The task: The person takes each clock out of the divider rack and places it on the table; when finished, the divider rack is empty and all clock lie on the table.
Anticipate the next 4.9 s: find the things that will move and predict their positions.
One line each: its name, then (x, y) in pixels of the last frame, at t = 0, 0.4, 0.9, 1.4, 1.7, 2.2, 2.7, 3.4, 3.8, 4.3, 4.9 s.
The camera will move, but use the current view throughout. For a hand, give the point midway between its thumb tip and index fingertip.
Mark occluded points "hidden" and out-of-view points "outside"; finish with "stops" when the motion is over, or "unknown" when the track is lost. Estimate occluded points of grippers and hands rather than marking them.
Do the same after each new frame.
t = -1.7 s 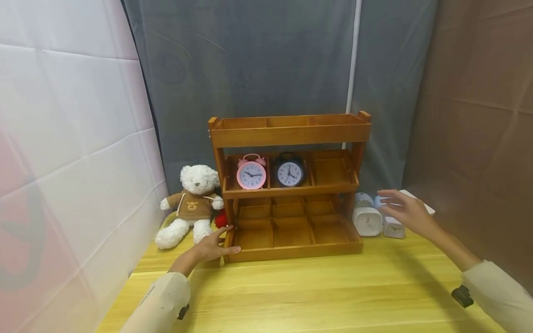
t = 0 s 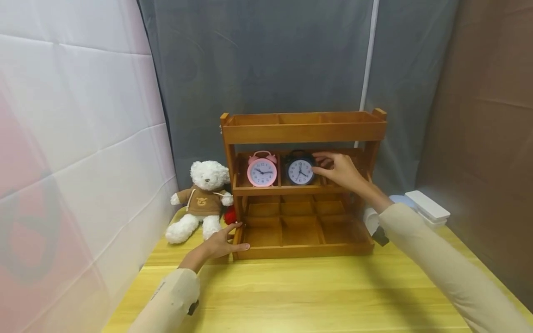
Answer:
black twin-bell alarm clock: (300, 170) (299, 169) (299, 170) (300, 170) (305, 168) (320, 173) (348, 182) (382, 212) (390, 225) (391, 238) (390, 241)
right hand: (300, 163) (293, 166) (293, 166) (295, 164) (300, 161) (316, 167) (344, 178) (377, 207) (384, 220) (386, 233) (385, 236)

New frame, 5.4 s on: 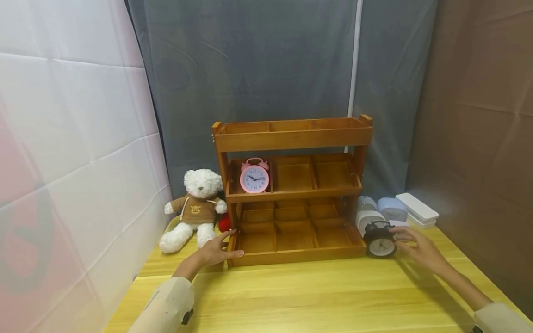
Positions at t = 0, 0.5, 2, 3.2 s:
right hand: (380, 236) (380, 226) (285, 178) (248, 172)

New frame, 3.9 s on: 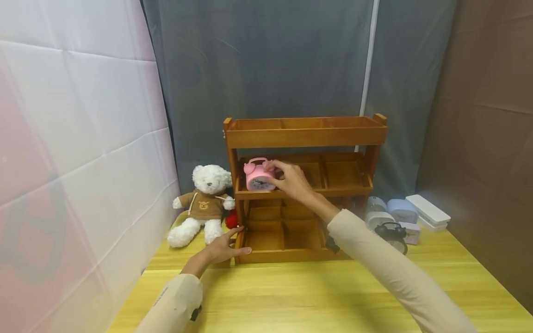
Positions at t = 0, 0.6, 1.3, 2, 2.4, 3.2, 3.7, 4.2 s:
pink twin-bell alarm clock: (260, 177) (268, 173) (299, 178) (349, 189) (382, 193) (433, 218) (427, 242) (424, 248)
right hand: (254, 175) (264, 168) (296, 174) (347, 184) (379, 189) (430, 216) (422, 238) (418, 242)

